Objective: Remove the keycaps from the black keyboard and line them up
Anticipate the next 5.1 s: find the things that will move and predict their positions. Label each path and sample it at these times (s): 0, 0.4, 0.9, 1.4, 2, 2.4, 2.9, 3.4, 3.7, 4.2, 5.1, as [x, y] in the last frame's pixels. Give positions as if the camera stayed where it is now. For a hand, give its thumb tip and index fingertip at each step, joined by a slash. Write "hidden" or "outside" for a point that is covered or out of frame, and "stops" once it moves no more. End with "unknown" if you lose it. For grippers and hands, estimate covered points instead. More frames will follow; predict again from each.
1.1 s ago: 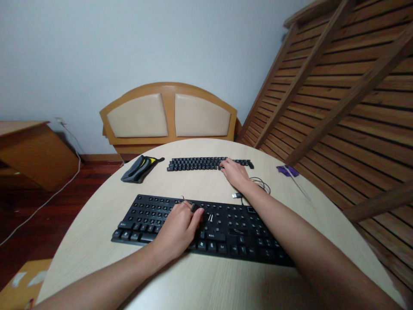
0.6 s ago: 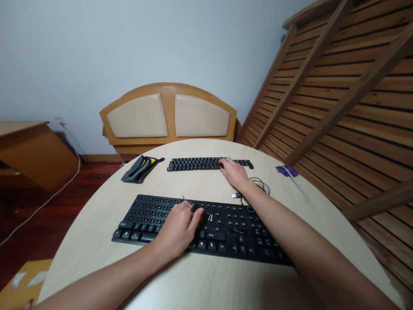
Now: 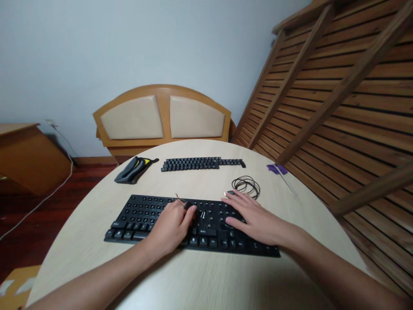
black keyboard: [192, 225] [173, 226] [159, 229] [156, 228] stops
wire keycap puller: [188, 206] [188, 208] [189, 213] [195, 218] [195, 217] [196, 219] [197, 218] [196, 218] [196, 219] [193, 216] [194, 215]
black keycap: hidden hidden hidden hidden hidden hidden hidden hidden [212, 227] [212, 229] [235, 186]
left hand: [194, 207]/[190, 223] [195, 207]/[192, 221] [197, 211]/[194, 229] [202, 218]/[198, 233] [202, 217]/[199, 232] [204, 219]/[201, 237] [204, 219]/[202, 236] [202, 220]/[209, 216] [203, 221]/[209, 214] [202, 216]/[204, 235] [202, 215]/[202, 233]
right hand: [226, 220]/[222, 199] [207, 231]/[208, 203] [215, 251]/[205, 211] [211, 245]/[203, 214] [210, 242]/[205, 219] [213, 241]/[208, 225] [212, 239]/[208, 228] [213, 233]/[210, 229] [214, 234]/[210, 230] [213, 234]/[211, 231] [237, 188]/[235, 187]

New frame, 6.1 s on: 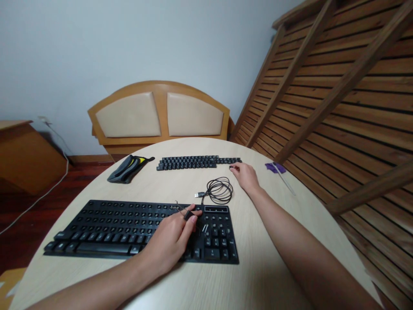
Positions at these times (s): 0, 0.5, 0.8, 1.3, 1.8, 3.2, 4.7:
left hand: [196, 217]/[197, 236] [196, 217]/[198, 234] [196, 217]/[198, 234] [196, 217]/[201, 228] [197, 216]/[203, 222] [196, 217]/[198, 234] [197, 217]/[200, 226]
right hand: [232, 169]/[230, 166] [232, 167]/[230, 162] [232, 167]/[229, 164] [232, 167]/[229, 163] [232, 168]/[228, 162] [233, 169]/[230, 169] [217, 271]/[205, 211]

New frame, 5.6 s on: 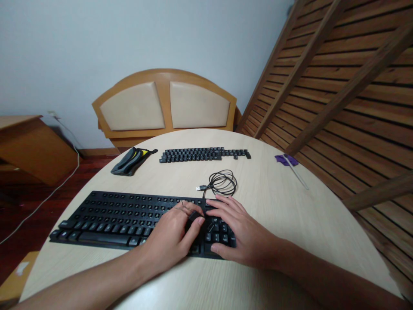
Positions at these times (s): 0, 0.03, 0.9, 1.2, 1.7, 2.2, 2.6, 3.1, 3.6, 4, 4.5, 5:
black keycap: hidden hidden hidden hidden hidden hidden hidden hidden hidden [213, 227] [213, 224] [238, 183]
left hand: [200, 218]/[204, 218] [200, 219]/[204, 216] [204, 216]/[206, 225] [204, 213]/[206, 219] [204, 219]/[204, 230] [202, 216]/[198, 231] [204, 220]/[199, 235] [205, 219]/[203, 239] [204, 219]/[202, 240] [203, 217]/[200, 239] [200, 211]/[200, 231] [201, 210]/[200, 233]
right hand: [213, 251]/[206, 216] [213, 251]/[206, 216] [214, 244]/[207, 219] [215, 242]/[207, 220] [215, 241]/[207, 218] [219, 230]/[215, 215] [217, 231]/[211, 224] [215, 231]/[210, 226] [216, 230]/[213, 225] [216, 230]/[213, 225] [217, 228]/[212, 221] [240, 185]/[238, 183]

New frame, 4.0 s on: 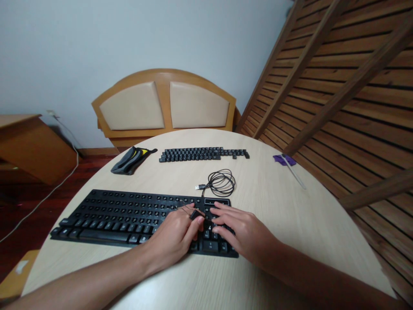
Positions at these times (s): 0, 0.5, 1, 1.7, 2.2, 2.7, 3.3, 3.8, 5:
black keycap: [212, 225] [212, 222] [237, 182] [244, 169] [241, 159] stops
left hand: [202, 215]/[199, 237] [199, 209]/[199, 229] [200, 208]/[199, 231] [202, 210]/[200, 230] [201, 211]/[199, 231] [201, 211]/[200, 230] [202, 210]/[200, 230] [202, 210]/[200, 228] [200, 214]/[199, 227]
right hand: [215, 228]/[211, 223] [216, 226]/[211, 219] [238, 184]/[237, 182] [244, 170]/[244, 170] [241, 161]/[240, 159] [240, 159]/[239, 156] [240, 158]/[237, 155] [241, 157]/[238, 152] [223, 206]/[216, 201]

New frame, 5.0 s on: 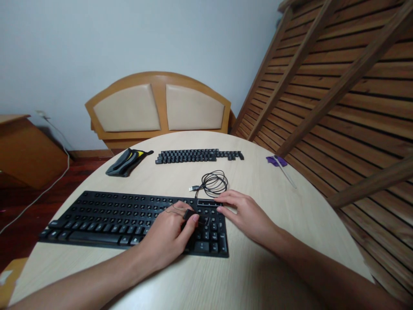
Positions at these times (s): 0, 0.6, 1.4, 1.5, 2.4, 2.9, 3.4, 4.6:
black keycap: hidden hidden hidden hidden hidden hidden [209, 231] [238, 186]
left hand: [197, 214]/[196, 227] [199, 214]/[195, 232] [201, 217]/[196, 234] [202, 217]/[197, 234] [203, 220]/[207, 231] [204, 222]/[208, 235] [199, 214]/[204, 232] [197, 209]/[201, 222]
right hand: [218, 206]/[212, 201] [217, 218]/[212, 209] [211, 242]/[212, 227] [210, 241]/[211, 227] [209, 232]/[205, 225] [211, 234]/[206, 227] [212, 232]/[209, 230] [240, 183]/[235, 182]

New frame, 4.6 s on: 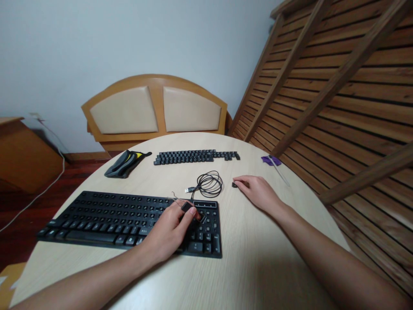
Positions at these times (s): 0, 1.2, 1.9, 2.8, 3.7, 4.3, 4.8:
black keyboard: [134, 221] [134, 221] [134, 221] [134, 221] [165, 220] [220, 204] [221, 203]
wire keycap puller: [187, 207] [187, 209] [187, 209] [188, 207] [163, 187] [161, 182] [158, 177]
black keycap: [234, 185] [237, 157] [234, 158] stops
left hand: [195, 207]/[200, 220] [195, 208]/[200, 221] [196, 209]/[200, 221] [196, 207]/[201, 220] [174, 187]/[180, 197] [173, 182]/[175, 196] [167, 179]/[164, 184]
right hand: [237, 182]/[232, 181] [238, 156]/[236, 154] [235, 160]/[232, 158] [235, 158]/[232, 151] [217, 209]/[207, 197] [258, 188]/[244, 182] [234, 189]/[226, 178]

